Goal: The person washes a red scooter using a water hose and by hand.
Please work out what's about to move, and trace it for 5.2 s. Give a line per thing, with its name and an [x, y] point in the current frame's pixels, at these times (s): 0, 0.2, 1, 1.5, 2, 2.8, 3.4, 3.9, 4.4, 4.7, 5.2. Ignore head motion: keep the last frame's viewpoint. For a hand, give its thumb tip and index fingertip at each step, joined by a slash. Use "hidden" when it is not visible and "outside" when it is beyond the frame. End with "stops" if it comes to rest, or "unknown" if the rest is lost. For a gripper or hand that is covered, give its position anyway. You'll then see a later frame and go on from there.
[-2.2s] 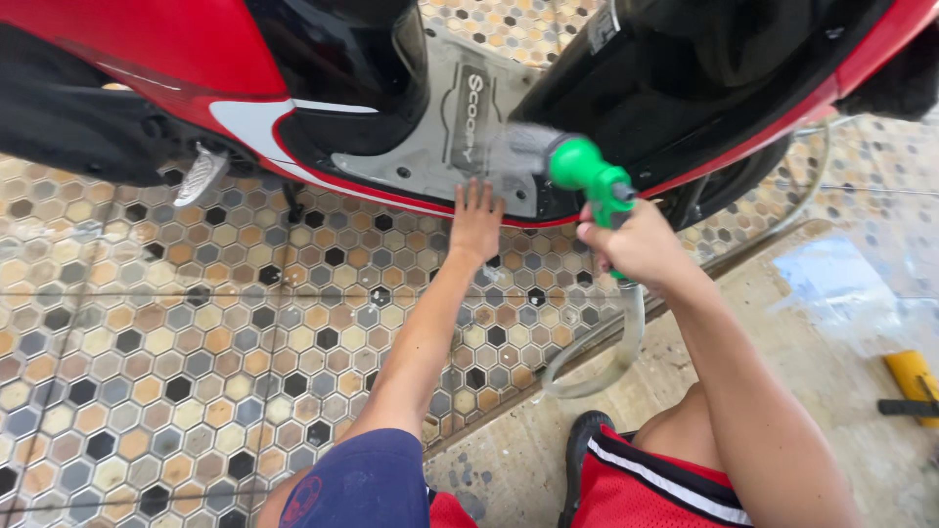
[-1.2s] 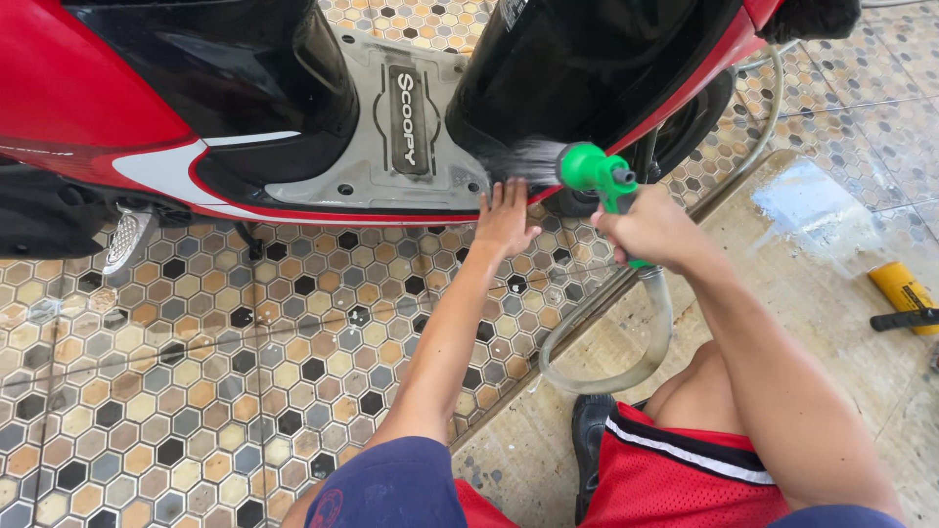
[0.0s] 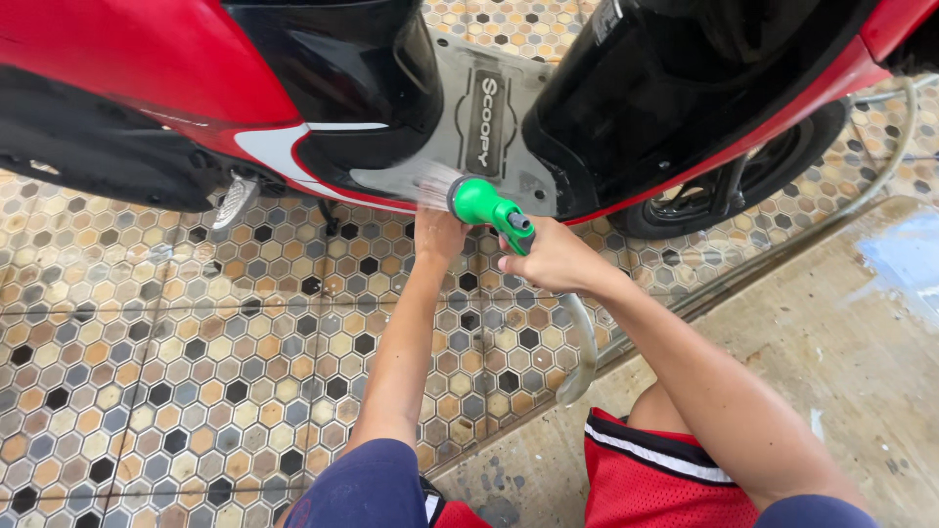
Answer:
water hose with green spray nozzle: [491, 210] [475, 210] [540, 176] [520, 204] [623, 170] [660, 197] [763, 142] [683, 189] [491, 199] [437, 215] [432, 218]
left hand: [475, 218]/[464, 183] [439, 213]/[422, 177] [435, 209]/[418, 182] [433, 209]/[421, 184] [518, 242]/[532, 201] [546, 225]/[562, 207] [645, 198]/[645, 148] [627, 222]/[610, 168] [471, 233]/[474, 226] [411, 234]/[390, 194] [412, 182]/[389, 164]
right hand: [504, 260]/[506, 252] [489, 263]/[494, 254] [537, 238]/[541, 237] [535, 263]/[535, 258] [616, 224]/[618, 238] [662, 250]/[670, 272] [723, 203]/[720, 214] [679, 233]/[690, 247] [506, 251]/[512, 252] [460, 267]/[462, 259] [450, 263]/[454, 256]

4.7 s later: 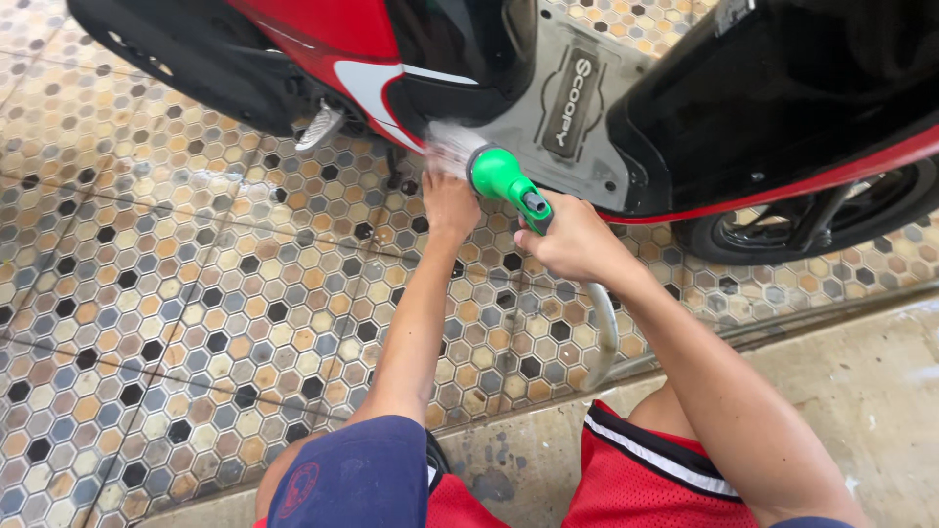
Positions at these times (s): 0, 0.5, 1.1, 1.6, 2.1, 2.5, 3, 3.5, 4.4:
water hose with green spray nozzle: [508, 182] [501, 186] [685, 152] [745, 149] [736, 127] [796, 91] hidden outside hidden
left hand: [471, 202]/[461, 158] [484, 151]/[466, 128] [633, 149]/[650, 149] [706, 164]/[742, 191] [623, 352]/[609, 352] [519, 339]/[520, 340] [289, 184]/[133, 231] [565, 78]/[501, 114] outside/[7, 246]
right hand: [519, 238]/[521, 232] [508, 233]/[512, 227] [668, 205]/[663, 207] [702, 193]/[705, 196] [701, 178]/[705, 181] [756, 115]/[756, 112] unknown

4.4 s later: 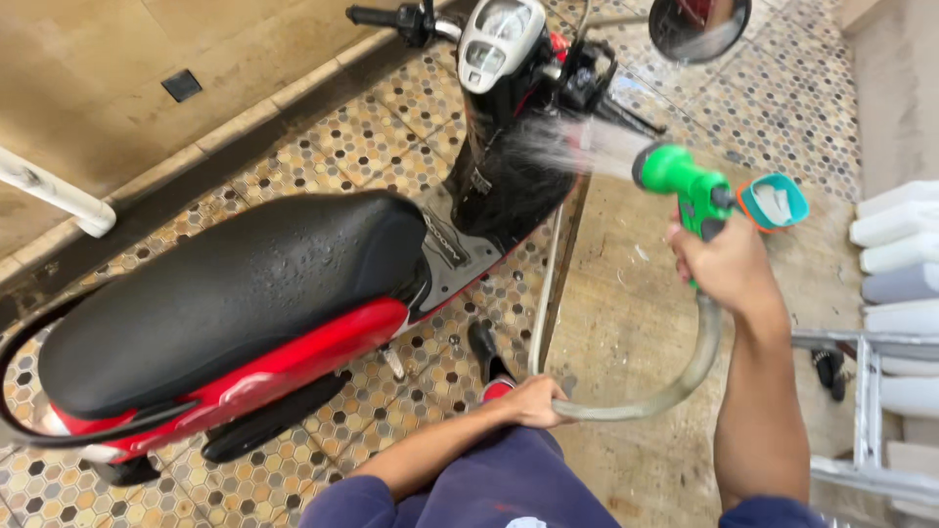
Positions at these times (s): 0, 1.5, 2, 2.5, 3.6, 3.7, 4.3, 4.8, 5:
water hose with green spray nozzle: [684, 182] [758, 25] [799, 8] [763, 53] [541, 42] [537, 40] [497, 15] outside outside
left hand: [572, 414]/[553, 417] [648, 102]/[661, 60] [720, 82]/outside [686, 96]/[669, 20] [530, 94]/[514, 55] [522, 94]/[515, 64] [503, 69]/[483, 75] [466, 19]/outside [446, 20]/[441, 19]
right hand: [673, 225]/[675, 223] [739, 92]/[730, 85] [761, 75]/[765, 77] [738, 113]/[735, 116] [545, 86]/[544, 92] [536, 84]/[535, 87] [504, 61]/[504, 62] [485, 29]/[484, 35] [457, 34]/[457, 38]

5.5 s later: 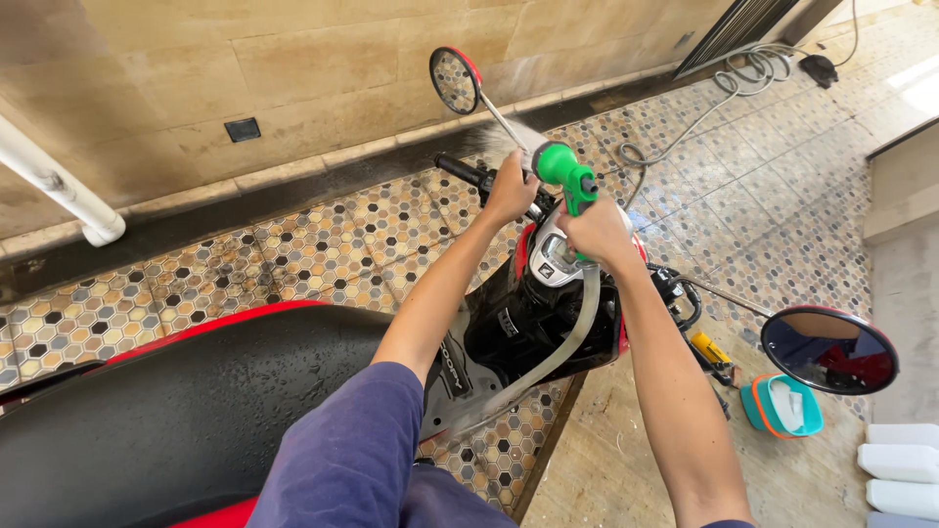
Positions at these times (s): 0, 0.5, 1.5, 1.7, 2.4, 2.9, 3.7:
water hose with green spray nozzle: [565, 172] [518, 110] [508, 123] [506, 124] [504, 143] [583, 220] [627, 342]
left hand: [538, 177]/[525, 149] [487, 111]/[482, 110] [450, 83]/[455, 102] [430, 93]/[415, 115] [465, 88]/[427, 99] [529, 226]/[510, 186] [584, 315]/[567, 260]
right hand: [561, 224]/[558, 223] [517, 169]/[515, 166] [506, 174]/[506, 170] [498, 174]/[504, 176] [501, 194]/[505, 193] [577, 265]/[577, 275] [620, 383]/[617, 384]

